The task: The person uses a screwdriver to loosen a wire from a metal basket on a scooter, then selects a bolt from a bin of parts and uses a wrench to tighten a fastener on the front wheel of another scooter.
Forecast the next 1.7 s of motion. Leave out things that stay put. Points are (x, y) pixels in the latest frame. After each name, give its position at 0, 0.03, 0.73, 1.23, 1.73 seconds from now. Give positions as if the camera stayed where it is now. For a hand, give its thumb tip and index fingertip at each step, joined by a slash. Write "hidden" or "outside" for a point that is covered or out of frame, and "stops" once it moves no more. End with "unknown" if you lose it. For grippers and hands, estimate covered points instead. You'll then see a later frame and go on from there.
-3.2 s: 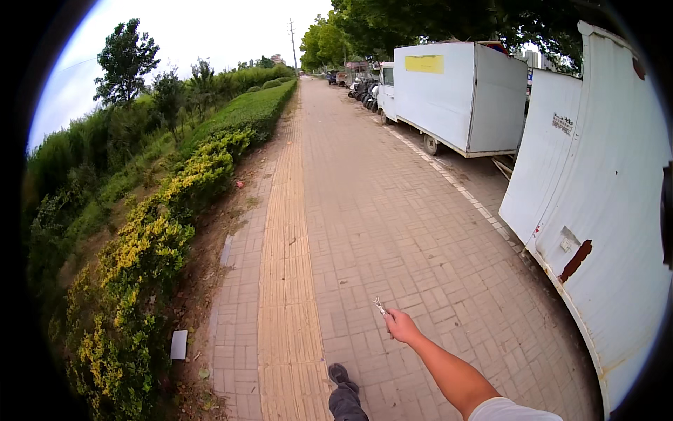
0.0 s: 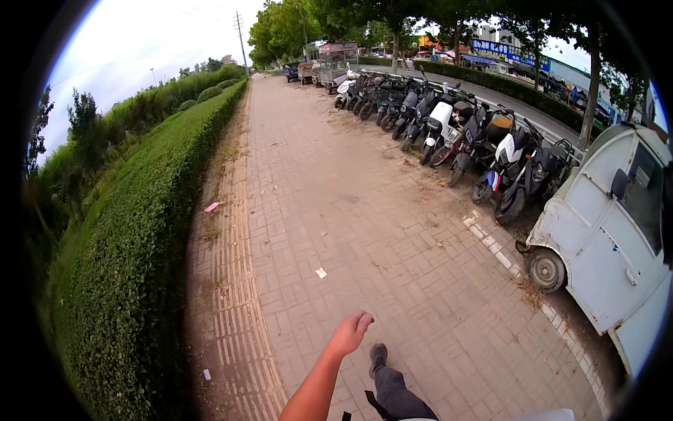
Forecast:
small metal wrench: hidden hidden (359, 209) (318, 146) hidden
left hand: (365, 328)/(364, 331) (358, 319)/(357, 323) (283, 204)/(284, 208) (264, 180)/(265, 183) (284, 119)/(286, 121)
right hand: outside (479, 418)/(483, 419) (352, 209)/(356, 213) (319, 147)/(320, 150) (325, 139)/(327, 140)

